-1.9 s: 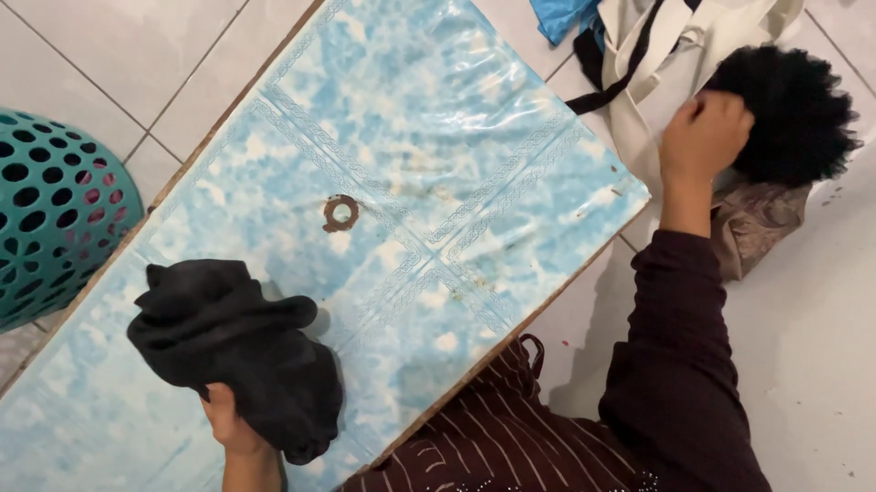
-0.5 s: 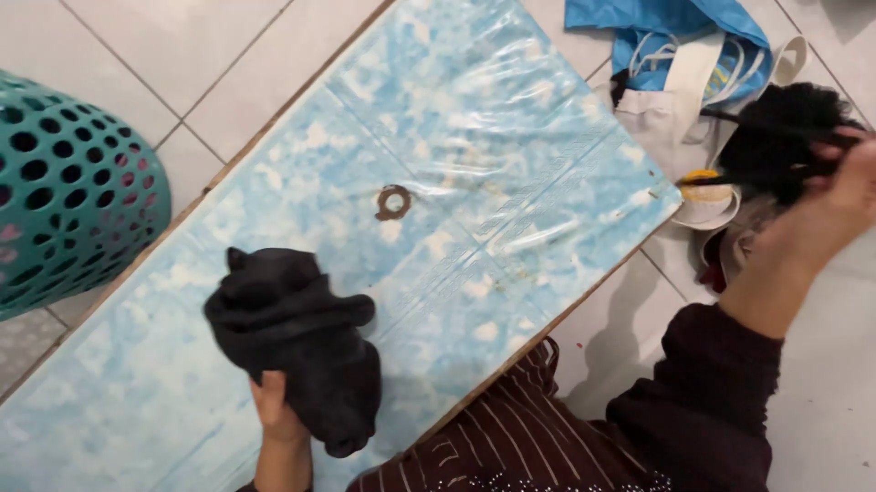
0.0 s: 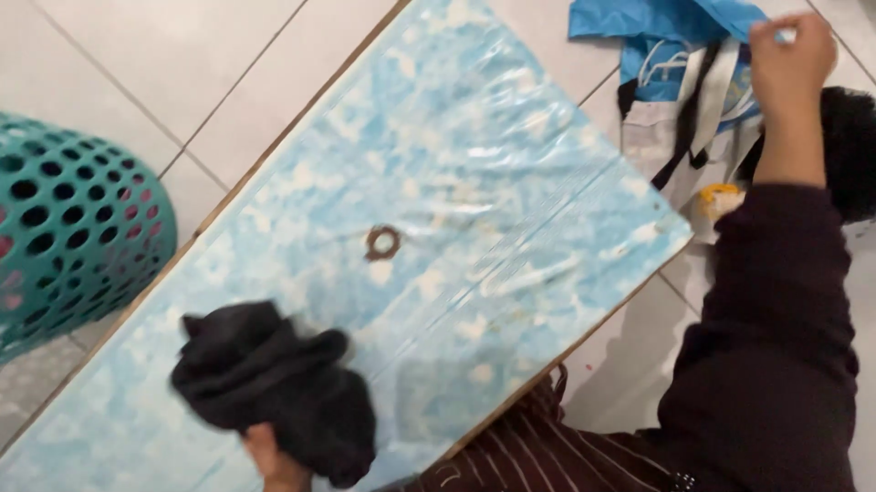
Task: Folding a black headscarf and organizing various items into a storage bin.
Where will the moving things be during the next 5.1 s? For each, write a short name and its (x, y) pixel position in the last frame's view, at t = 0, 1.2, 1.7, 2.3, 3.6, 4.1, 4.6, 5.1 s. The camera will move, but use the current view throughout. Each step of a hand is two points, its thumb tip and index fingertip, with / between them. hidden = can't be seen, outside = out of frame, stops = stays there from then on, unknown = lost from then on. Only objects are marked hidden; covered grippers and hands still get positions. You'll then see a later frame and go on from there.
black folded headscarf: (281, 385) hidden (313, 402) (282, 403) (287, 386) (286, 387) (281, 393) (280, 392)
long black fabric sash: hidden hidden hidden hidden (476, 313) (476, 313) (463, 226) (292, 457)
green patterned fabric storage bin: hidden (650, 90) (704, 65) (601, 120) (413, 347) stops
white tote bag with black straps: (671, 144) hidden (645, 264) stops
blue fabric bag: (671, 34) hidden (669, 194) (669, 194) (669, 194) (669, 194) (669, 194) hidden
bunch of black and white small garments: hidden (665, 74) (707, 25) (657, 90) (641, 37) (499, 171) hidden hidden
right hand: (768, 37)/(777, 35) (738, 140)/(757, 132) (806, 63)/(785, 58) (764, 123)/(749, 142) (652, 49)/outside (524, 181)/(501, 139) (482, 181)/(444, 181) (271, 487)/(243, 482)

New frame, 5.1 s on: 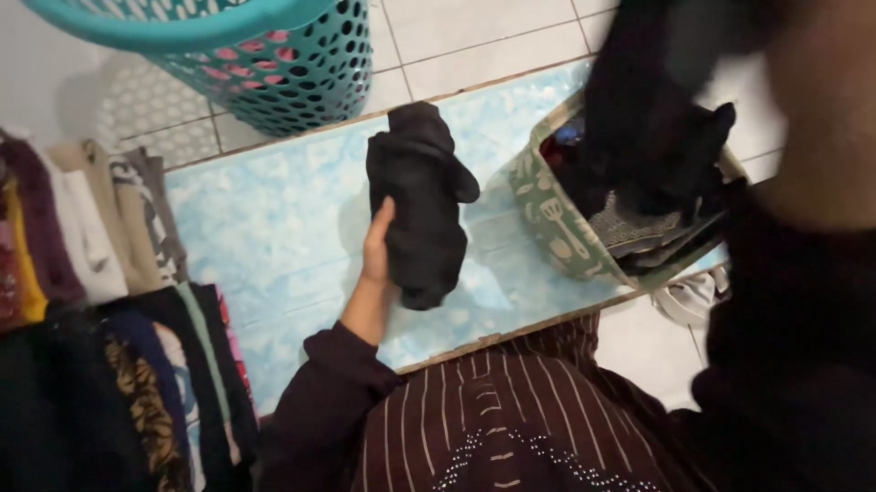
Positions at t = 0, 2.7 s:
black folded headscarf: (420, 202) (308, 284)
long black fabric sash: (657, 109) (505, 263)
left hand: (390, 202)/(417, 190) (299, 313)/(265, 290)
right hand: (561, 158)/(552, 141) (633, 80)/(619, 48)

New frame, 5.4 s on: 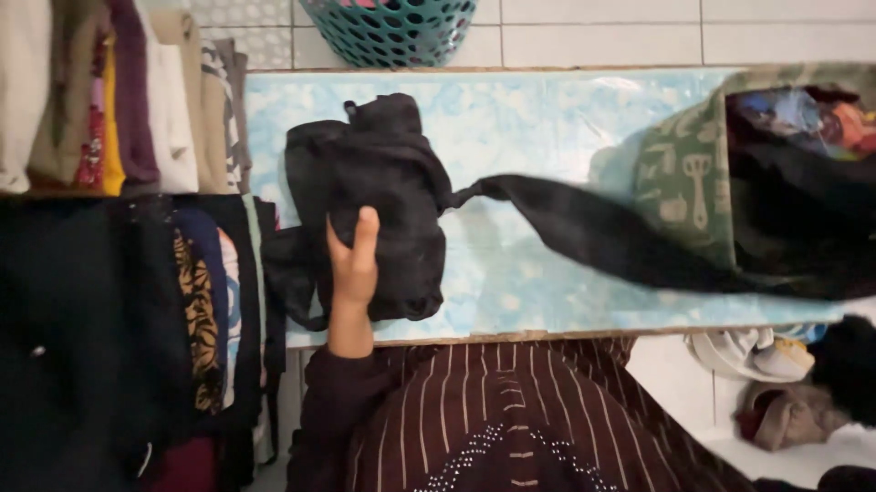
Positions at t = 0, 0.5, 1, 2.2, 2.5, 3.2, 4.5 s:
black folded headscarf: (387, 205) (403, 215) (452, 219) (518, 296) (515, 251) (541, 256) (545, 258)
long black fabric sash: hidden (536, 275) (533, 288) (476, 229) (466, 214) (512, 193) (495, 287)
left hand: (366, 216)/(356, 189) (374, 226)/(376, 204) (429, 245)/(439, 211) (468, 306)/(471, 256) (487, 267)/(485, 234) (474, 266)/(490, 232) (497, 270)/(507, 266)

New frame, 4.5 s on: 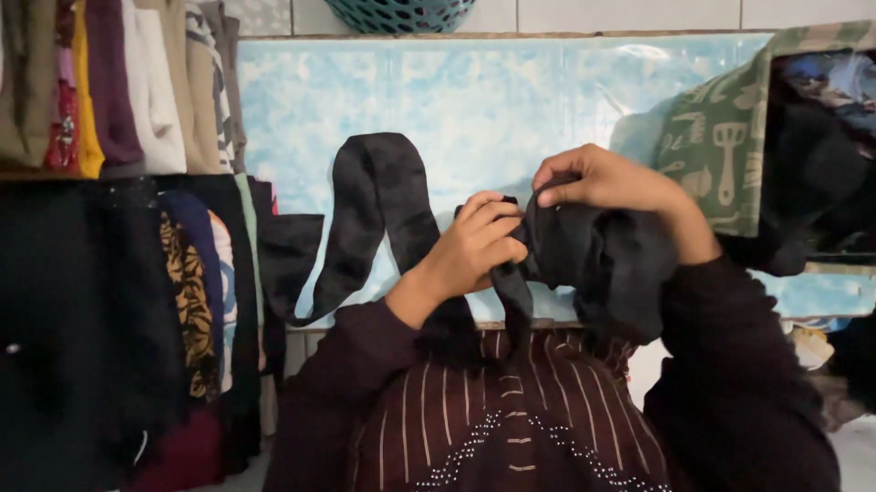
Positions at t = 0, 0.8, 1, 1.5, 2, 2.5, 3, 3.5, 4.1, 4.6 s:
black folded headscarf: (561, 246) (567, 189) (573, 199) (532, 239) (532, 241) (534, 232) (532, 207) (566, 252) (416, 117) (537, 189)
long black fabric sash: (506, 273) (525, 263) (526, 274) (524, 267) (499, 276) (489, 282) (464, 279) (508, 282) (439, 256) (481, 283)
left hand: (509, 256)/(521, 252) (505, 230)/(518, 201) (514, 233)/(534, 205) (491, 237)/(511, 215) (502, 250)/(498, 249) (524, 265)/(536, 246) (503, 251)/(479, 207) (507, 250)/(542, 214) (418, 208)/(377, 138) (500, 231)/(516, 165)
right hand: (542, 211)/(532, 204) (584, 271)/(573, 256) (574, 233)/(550, 226) (529, 229)/(529, 208) (556, 214)/(548, 198) (547, 181)/(544, 185) (551, 224)/(546, 211) (567, 226)/(558, 210) (530, 286)/(550, 282) (562, 213)/(580, 197)

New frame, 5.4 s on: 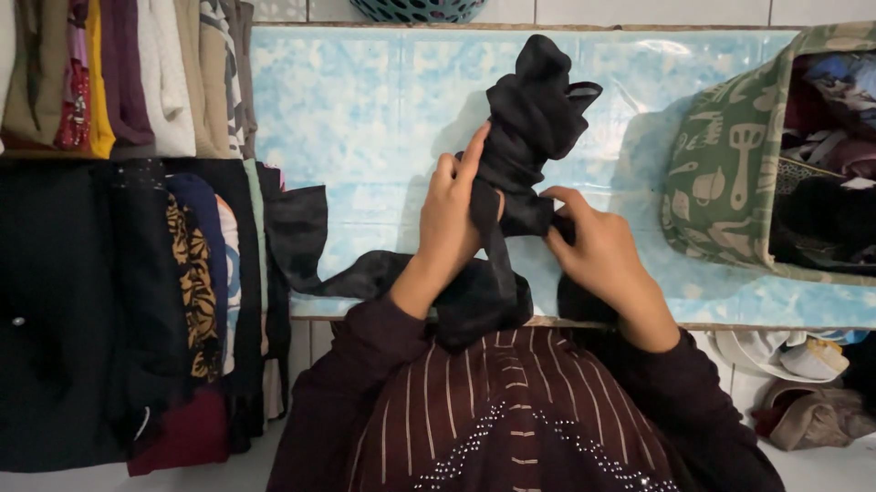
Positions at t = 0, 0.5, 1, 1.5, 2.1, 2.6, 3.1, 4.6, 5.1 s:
black folded headscarf: (527, 137) (547, 164) (555, 169) (565, 175) (565, 167) (566, 166) (565, 178) (540, 137) (547, 174)
long black fabric sash: (486, 273) (501, 295) (501, 285) (535, 275) (542, 272) (556, 271) (558, 271) (413, 307) (445, 220)
left hand: (498, 195)/(486, 125) (487, 198)/(516, 144) (507, 208)/(522, 153) (512, 256)/(524, 225) (520, 256)/(514, 223) (515, 236)/(517, 218) (504, 240)/(498, 222) (488, 228)/(514, 203) (453, 183)/(465, 153)
right hand: (541, 236)/(548, 191) (528, 247)/(531, 233) (528, 235)/(525, 225) (568, 220)/(544, 198) (573, 206)/(547, 190) (582, 219)/(552, 207) (576, 230)/(580, 224) (653, 228)/(659, 254) (593, 224)/(573, 198)

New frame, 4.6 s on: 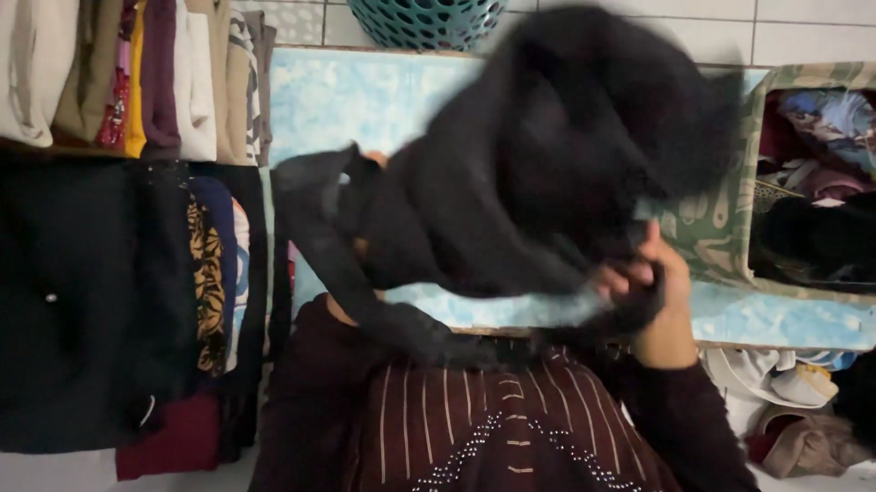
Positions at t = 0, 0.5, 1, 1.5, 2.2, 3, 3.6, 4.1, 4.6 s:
black folded headscarf: (534, 164) (541, 199) (483, 117) (550, 236) (481, 193) (476, 187) (484, 213) stops
long black fabric sash: (411, 321) (445, 238) (416, 224) (503, 285) (498, 290) (522, 233) (582, 167) (523, 155) (529, 154)
left hand: (485, 246)/(509, 224) (453, 204)/(465, 177) (378, 180)/(390, 161) (501, 247)/(501, 228) (520, 232)/(513, 227) (499, 196)/(518, 175) (516, 205)/(513, 186) (509, 196)/(508, 182) (531, 228)/(508, 203)
right hand: (641, 253)/(647, 278) (582, 245)/(565, 221) (532, 271)/(525, 281) (560, 181)/(561, 181) (497, 185)/(509, 179) (527, 244)/(533, 225) (694, 138)/(677, 96) (508, 208)/(509, 181) (526, 199)/(532, 180)

